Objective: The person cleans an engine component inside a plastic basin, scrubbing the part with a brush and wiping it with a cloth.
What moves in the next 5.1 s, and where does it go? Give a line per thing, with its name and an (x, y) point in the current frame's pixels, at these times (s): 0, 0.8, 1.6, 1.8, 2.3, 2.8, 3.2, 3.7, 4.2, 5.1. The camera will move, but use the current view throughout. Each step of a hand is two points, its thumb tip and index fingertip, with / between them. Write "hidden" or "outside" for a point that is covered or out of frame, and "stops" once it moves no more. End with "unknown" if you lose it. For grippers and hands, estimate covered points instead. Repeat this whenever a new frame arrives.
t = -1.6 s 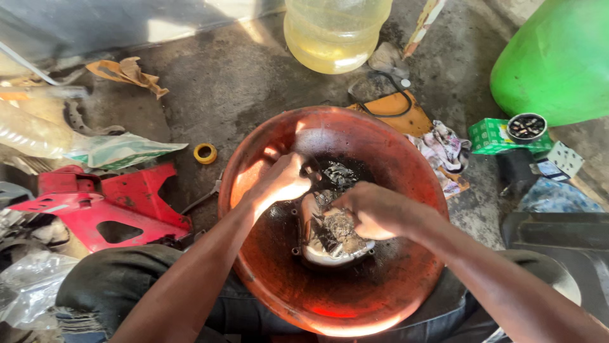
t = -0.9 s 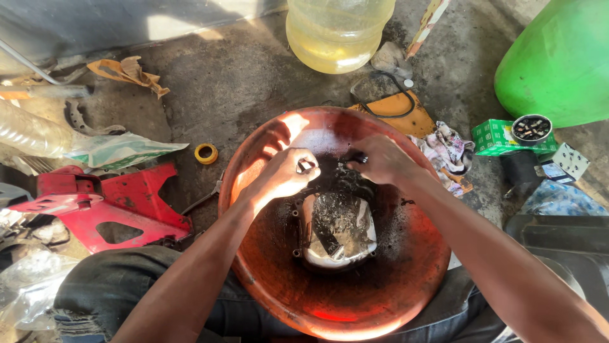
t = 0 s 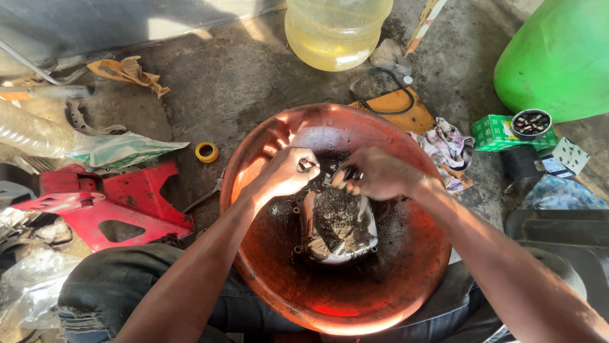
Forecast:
left hand: (318, 171)/(316, 170) (318, 172)/(315, 170) (318, 169)/(314, 167) (314, 167)/(312, 165) (313, 165)/(310, 163) (313, 165)/(310, 164) (308, 166)/(307, 160) (312, 161)/(309, 160) (311, 164)/(306, 162) (312, 166)/(307, 166)
right hand: (344, 186)/(339, 184) (345, 174)/(351, 190) (336, 176)/(345, 189) (339, 155)/(333, 173) (337, 177)/(331, 178) (337, 163)/(330, 172) (305, 213)/(307, 223) (344, 160)/(351, 160) (320, 158)/(316, 171) (332, 155)/(329, 171)

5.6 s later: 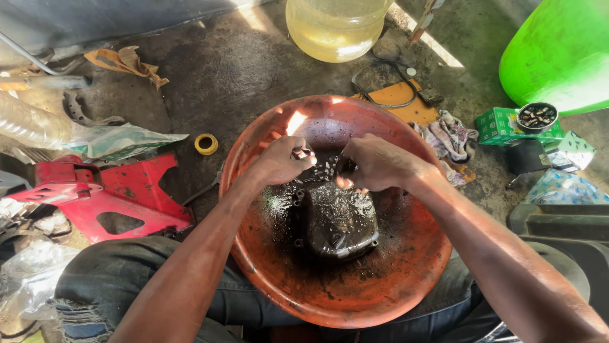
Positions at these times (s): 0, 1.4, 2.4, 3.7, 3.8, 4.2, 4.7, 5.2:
metal engine component: (341, 218) (340, 220) (342, 220) (339, 218) (339, 216) (335, 233) (329, 244) (334, 220)
small scrubbing brush: (430, 97) (430, 97) (430, 97) (430, 97) (430, 97) (433, 105) (433, 106) (360, 138)
left hand: (311, 163)/(304, 164) (313, 157)/(307, 151) (313, 153)/(311, 151) (310, 143)/(307, 137) (308, 143)/(307, 136) (306, 154)/(304, 148) (301, 166)/(297, 162) (310, 147)/(306, 143)
right hand: (351, 181)/(349, 177) (336, 185)/(337, 186) (338, 169)/(331, 158) (337, 160)/(330, 152) (352, 148)/(351, 138) (430, 104)/(446, 99) (427, 110)/(441, 98) (367, 143)/(364, 135)

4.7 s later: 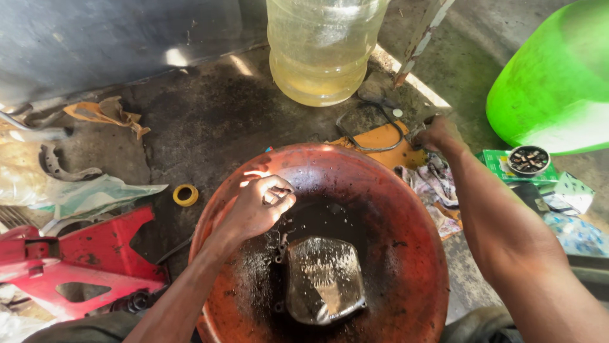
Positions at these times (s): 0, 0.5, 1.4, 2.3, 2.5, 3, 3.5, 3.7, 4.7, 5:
metal engine component: (324, 278) (329, 253) (330, 253) (332, 258) (334, 255) stops
small scrubbing brush: (419, 135) (349, 170) (332, 224) (312, 253) (317, 221) (338, 219) (348, 220) (336, 244) (345, 219) (350, 217)
left hand: (293, 200)/(290, 196) (301, 181)/(298, 177) (303, 188)/(298, 184) stops
right hand: (413, 139)/(426, 127) (358, 174)/(354, 166) (337, 229)/(334, 217) (320, 244)/(315, 239) (320, 226)/(315, 225) (338, 232)/(343, 228) (345, 234)/(346, 227) (336, 252)/(340, 247) (342, 236)/(346, 232) (348, 234)/(356, 234)

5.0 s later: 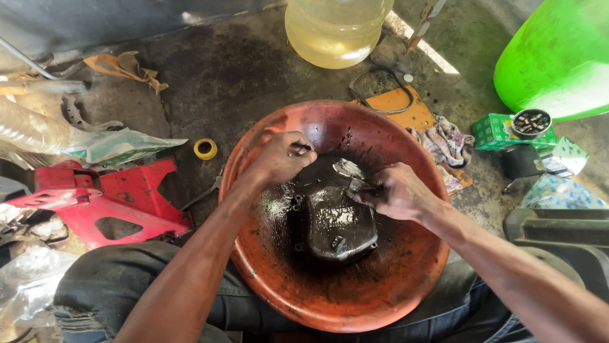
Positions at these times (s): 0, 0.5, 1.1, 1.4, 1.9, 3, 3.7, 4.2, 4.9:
metal engine component: (340, 223) (342, 226) (343, 227) (341, 229) (343, 223) (344, 220) (340, 221) (342, 216) (343, 206)
small scrubbing brush: (361, 188) (360, 183) (338, 207) (314, 233) (369, 155) (360, 172) (330, 235) (344, 218) (356, 198)
left hand: (315, 157)/(311, 152) (316, 161)/(313, 156) (318, 159)/(308, 143) (314, 160)/(308, 156) (336, 214)/(330, 170) (310, 213)/(321, 169) (323, 178)/(316, 165) (323, 176)/(309, 152) (324, 180)/(319, 166)
right hand: (356, 206)/(365, 206) (362, 193)/(367, 190) (349, 209)/(343, 201) (332, 224)/(312, 220) (363, 166)/(367, 160) (353, 181)/(359, 177) (333, 246)/(325, 229) (350, 228)/(334, 216) (358, 203)/(351, 191)

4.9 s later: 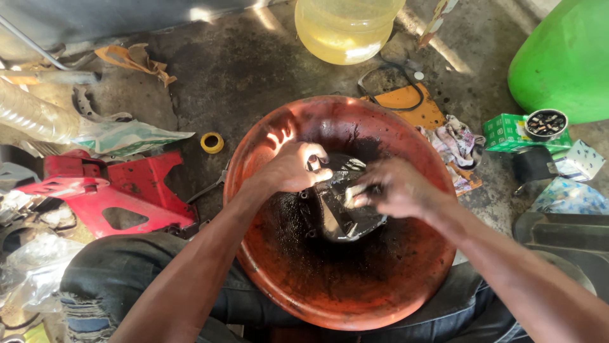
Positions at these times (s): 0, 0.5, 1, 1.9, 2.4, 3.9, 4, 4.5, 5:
metal engine component: (346, 202) (354, 199) (353, 200) (343, 194) (337, 195) (328, 191) (331, 190) (325, 190) (329, 194)
small scrubbing brush: (360, 194) (375, 160) (372, 162) (358, 165) (352, 184) (361, 176) (369, 158) (350, 152) (360, 164)
left hand: (329, 175)/(324, 161) (367, 234)/(358, 210) (358, 234)/(344, 230) (340, 161)/(335, 174) (334, 151)/(321, 165) (304, 162)/(295, 156) (305, 160)/(298, 151) (305, 159)/(302, 160) (309, 166)/(306, 164)
right hand: (362, 200)/(354, 188) (372, 168)/(372, 161) (371, 171)/(371, 163) (375, 168)/(361, 168) (368, 187)/(352, 177) (355, 179)/(368, 178) (360, 167)/(369, 171) (342, 163)/(354, 160) (355, 171)/(363, 167)

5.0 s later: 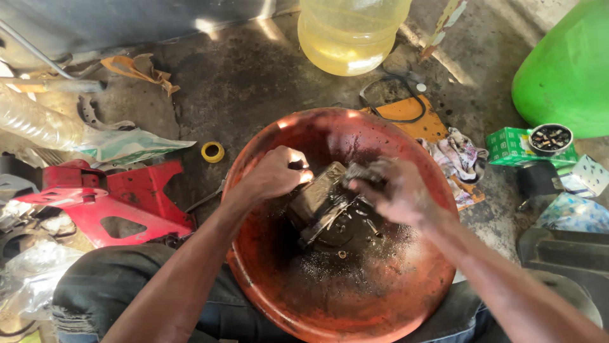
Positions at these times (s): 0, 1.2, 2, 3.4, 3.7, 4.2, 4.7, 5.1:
small scrubbing brush: (360, 176) (346, 193) (356, 180) (369, 158) (346, 194) (365, 153) (351, 184) (351, 182)
left hand: (308, 176)/(305, 175) (305, 172)/(293, 187) (301, 162)/(295, 183) (294, 158)/(286, 173) (293, 163)/(288, 174) (291, 165)/(287, 184) (288, 167)/(282, 179) (290, 170)/(280, 178)
right hand: (354, 183)/(362, 179) (344, 203)/(346, 191) (349, 187)/(350, 176) (361, 168)/(365, 162) (341, 198)/(341, 185) (356, 161)/(359, 154) (342, 195)/(353, 177) (342, 190)/(353, 189)

